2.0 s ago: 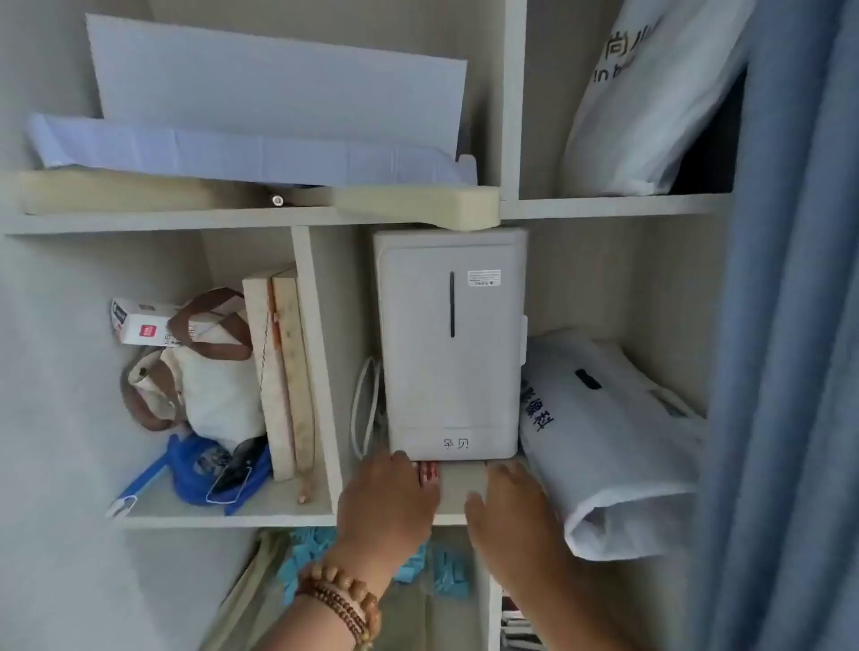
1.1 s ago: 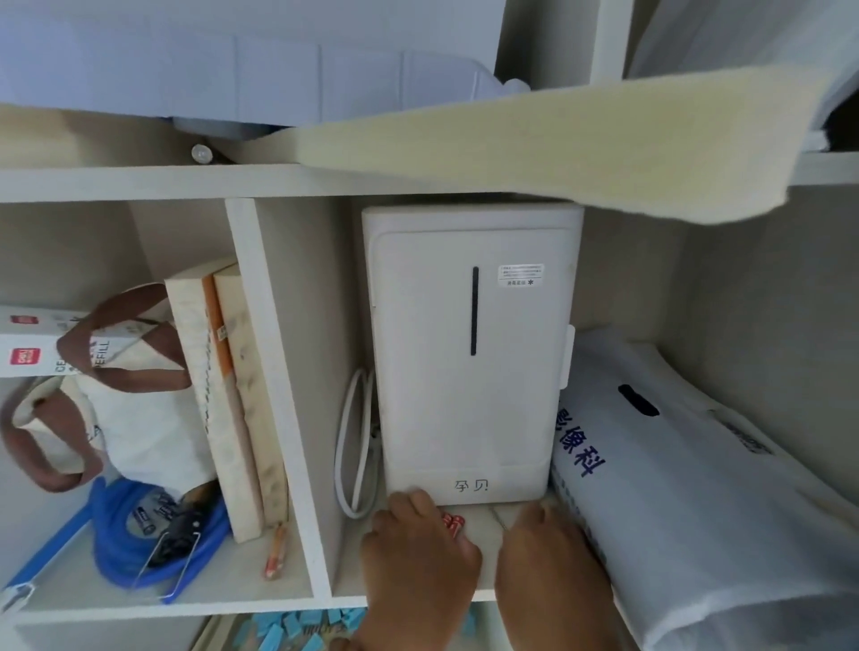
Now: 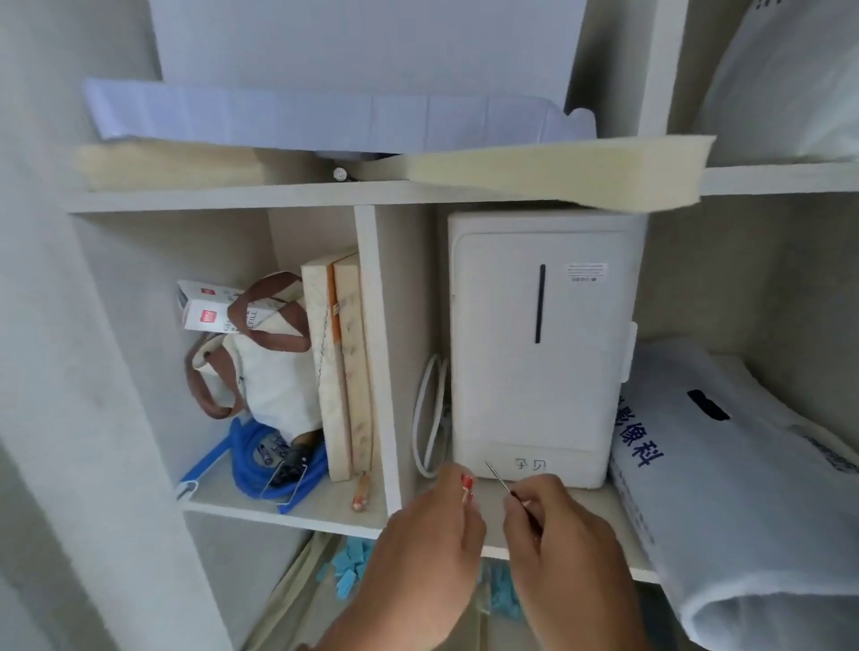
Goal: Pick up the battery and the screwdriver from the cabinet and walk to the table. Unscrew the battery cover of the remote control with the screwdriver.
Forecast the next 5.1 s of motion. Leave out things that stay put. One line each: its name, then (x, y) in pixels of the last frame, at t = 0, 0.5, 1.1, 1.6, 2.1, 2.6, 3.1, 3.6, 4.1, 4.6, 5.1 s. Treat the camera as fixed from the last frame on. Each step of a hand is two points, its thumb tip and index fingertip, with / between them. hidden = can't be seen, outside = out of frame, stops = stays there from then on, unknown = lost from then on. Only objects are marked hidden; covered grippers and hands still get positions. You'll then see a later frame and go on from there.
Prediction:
bunch of three red and blue batteries: (466, 486) outside hidden hidden hidden hidden hidden hidden hidden hidden hidden
small black-handled screwdriver: (517, 498) (45, 647) hidden hidden hidden hidden hidden hidden hidden hidden hidden
left hand: (477, 490)/(476, 490) outside unknown
right hand: (500, 501)/(504, 511) outside unknown

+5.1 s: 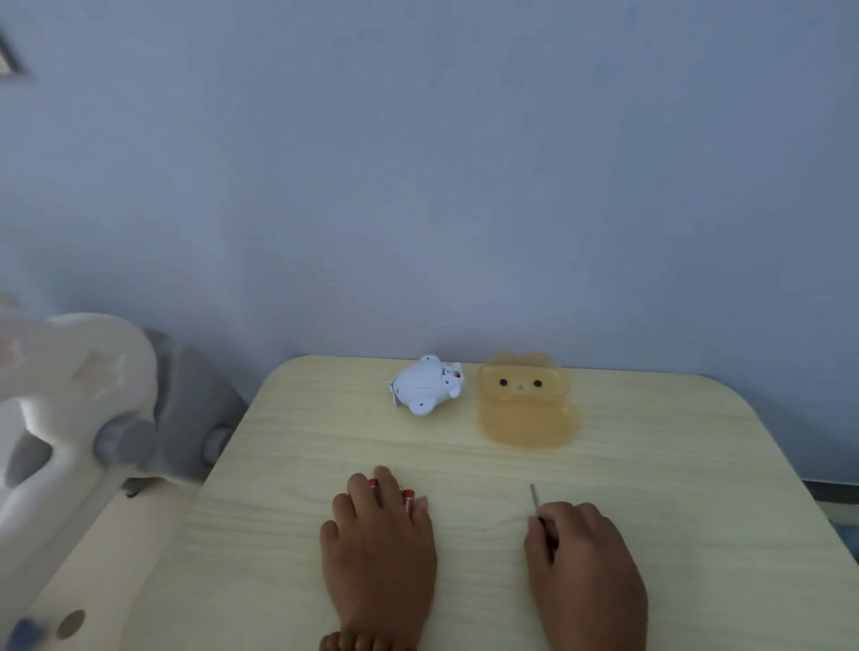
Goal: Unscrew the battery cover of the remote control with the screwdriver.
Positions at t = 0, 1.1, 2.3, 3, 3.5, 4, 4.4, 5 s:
small black-handled screwdriver: (541, 522) (541, 526) (562, 539) (560, 540) (555, 550) (525, 565) (531, 568) (546, 564)
white animal-shaped remote control: (427, 384) (433, 382) (480, 562) (497, 564) (495, 565) (495, 569) stops
white battery cover: (421, 384) (431, 378) (474, 561) (488, 564) (488, 565) stops
left hand: (416, 515)/(379, 491) (450, 404)/(440, 330) (522, 608)/(493, 513) (540, 624)/(498, 526) (541, 623)/(496, 526) (534, 626)/(493, 530) (533, 624)/(497, 524) (540, 629)/(502, 527)
right hand: (533, 536)/(542, 542) (534, 527)/(550, 506) (566, 527)/(554, 506) (574, 539)/(559, 508) (569, 546)/(553, 518) (522, 535)/(527, 553) (563, 590)/(594, 592) (548, 550)/(555, 551)

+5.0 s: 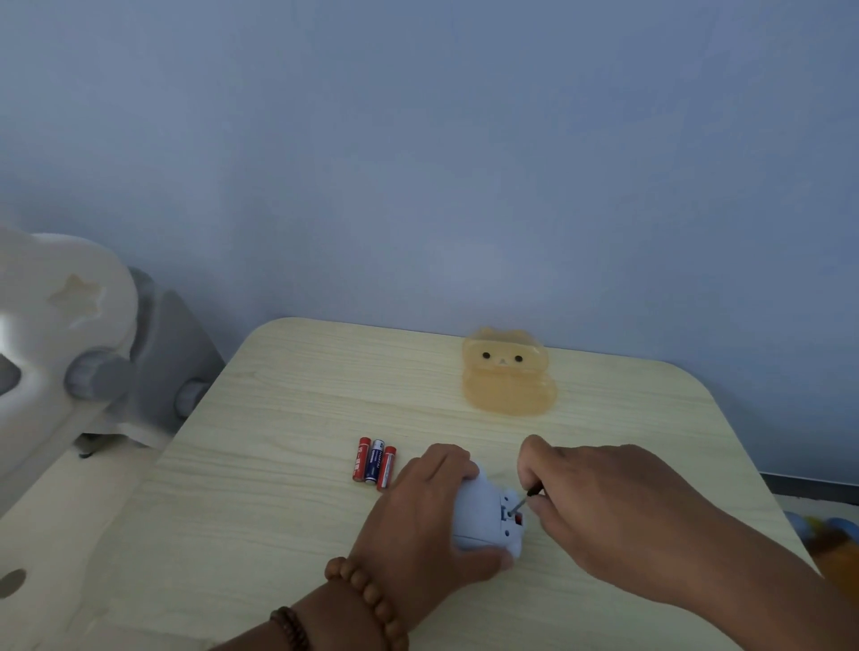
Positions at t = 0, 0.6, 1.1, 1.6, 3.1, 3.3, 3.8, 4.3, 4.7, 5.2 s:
small black-handled screwdriver: (530, 495) (527, 510) (530, 511) (633, 489) (632, 526) stops
white animal-shaped remote control: (481, 514) (488, 516) (489, 518) (496, 524) (495, 515) (502, 512) (518, 514) (512, 522) (499, 525) (482, 519)
white battery cover: (475, 510) (484, 512) (486, 514) (491, 520) (486, 501) (496, 504) (493, 509) (490, 514) (488, 518) (356, 427)
left hand: (518, 561)/(486, 473) (526, 561)/(493, 473) (528, 563)/(494, 475) (534, 559)/(502, 482) (519, 518)/(494, 474) (537, 518)/(499, 481) (528, 509)/(507, 484) (517, 503)/(500, 485) (504, 554)/(505, 469) (390, 457)/(355, 408)
right hand: (531, 487)/(537, 488) (516, 486)/(553, 492) (532, 491)/(586, 517) (616, 485)/(619, 501) (504, 570)/(499, 507) (507, 570)/(497, 516) (502, 566)/(494, 521) (510, 562)/(503, 510) (507, 568)/(505, 506) (505, 569)/(508, 508)

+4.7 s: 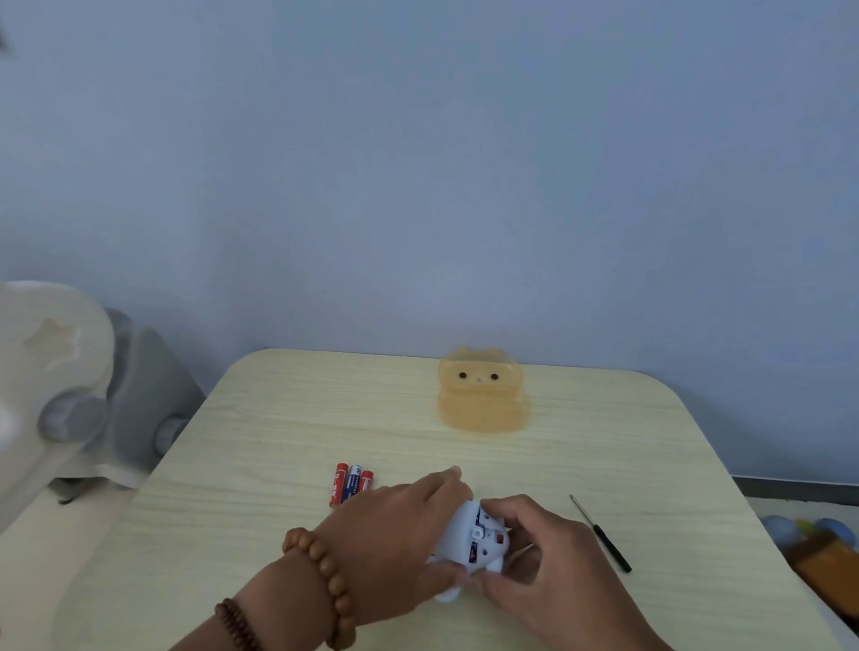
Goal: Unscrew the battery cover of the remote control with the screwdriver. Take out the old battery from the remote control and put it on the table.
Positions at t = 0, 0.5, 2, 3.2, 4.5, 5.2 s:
white animal-shaped remote control: (470, 542) (455, 537) (480, 547) (493, 535) (462, 536) (460, 531)
white battery cover: (455, 534) (322, 451) (265, 493) stops
orange-red battery: hidden (456, 514) (472, 520) (480, 513) (460, 447) (457, 395)
left hand: (473, 570)/(474, 486) (357, 480)/(325, 433) (490, 507)/(481, 490) (498, 503)/(486, 483) (474, 471)/(476, 420) (454, 415)/(466, 388)
right hand: (480, 585)/(475, 523) (478, 586)/(480, 524) (486, 587)/(476, 525) (477, 565)/(474, 515) (468, 579)/(478, 520) (471, 566)/(479, 503)

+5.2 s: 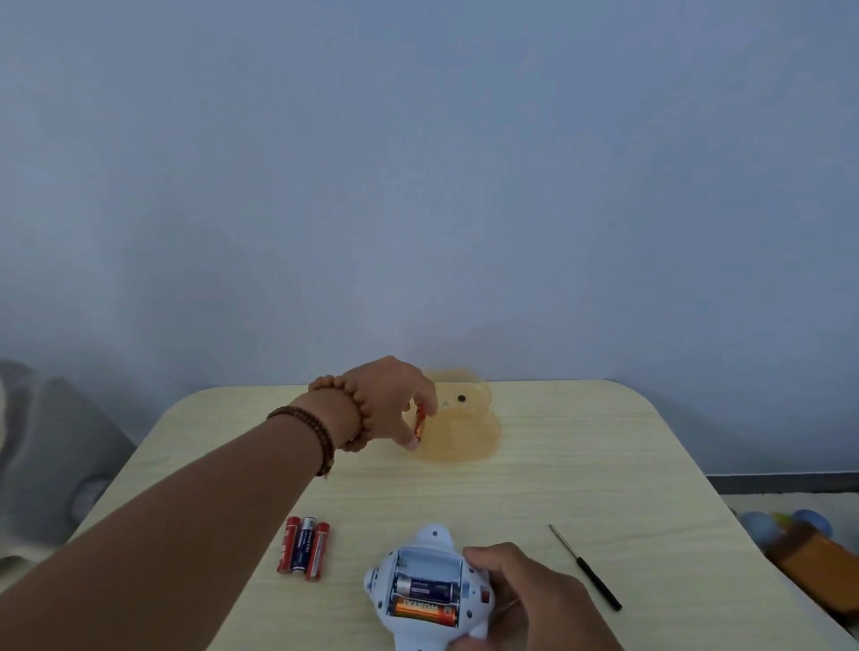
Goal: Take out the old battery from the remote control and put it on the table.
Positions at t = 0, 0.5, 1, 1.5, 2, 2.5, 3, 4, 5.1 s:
white animal-shaped remote control: (428, 591) (429, 592) (445, 598) (429, 594) (420, 585) (415, 581) (432, 592) (441, 588) (425, 590)
dark blue battery: (427, 588) (427, 587) (436, 591) (426, 587) (436, 571) (425, 574) (442, 581) (479, 452) (429, 439)
orange-red battery: (424, 611) (424, 608) (450, 621) (424, 612) hidden hidden hidden (442, 609) (427, 609)
left hand: (418, 447)/(430, 415) (415, 450)/(421, 437) (460, 584)/(430, 574) (434, 646)/(418, 514) (439, 629)/(431, 533) (428, 626)/(431, 519) (450, 639)/(442, 537) (452, 639)/(440, 523) (435, 638)/(424, 524)
right hand: (442, 634)/(448, 552) (447, 647)/(450, 560) outside/(448, 576) (457, 650)/(445, 558) (383, 572)/(422, 530) (381, 565)/(411, 521) (406, 599)/(401, 574) (476, 443)/(465, 444) (410, 432)/(415, 400)

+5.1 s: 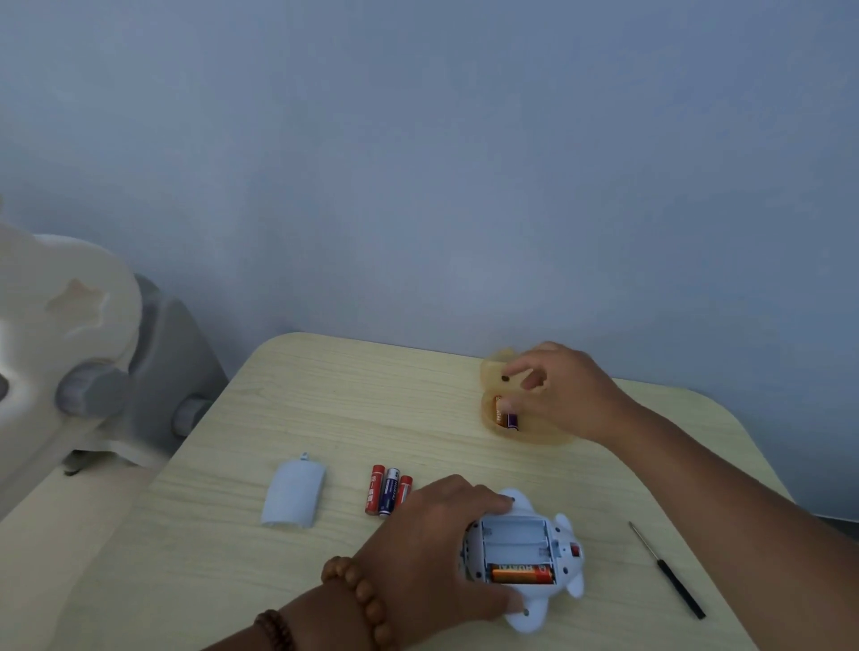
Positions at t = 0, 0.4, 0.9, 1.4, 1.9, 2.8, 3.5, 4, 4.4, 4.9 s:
white animal-shaped remote control: (519, 557) (529, 556) (541, 557) (554, 558) (548, 561) (540, 546) (537, 552) (536, 551) (548, 554) (549, 557)
orange-red battery: (521, 575) (526, 575) (532, 578) (537, 574) (557, 527) (541, 398) (523, 409) (530, 418) stops
left hand: (530, 603)/(520, 496) (531, 598)/(527, 493) (573, 579)/(532, 545) (577, 570)/(552, 545) (568, 546)/(551, 536) (555, 623)/(545, 490) (544, 623)/(544, 497) (543, 622)/(540, 497) (552, 614)/(547, 486) (381, 491)/(394, 433)
right hand: (498, 406)/(504, 376) (552, 633)/(550, 513) (569, 612)/(547, 529) (577, 612)/(552, 528) (565, 615)/(562, 520) (523, 426)/(527, 379) (516, 438)/(508, 391) (513, 423)/(515, 383) (580, 628)/(573, 492) (589, 606)/(578, 527)

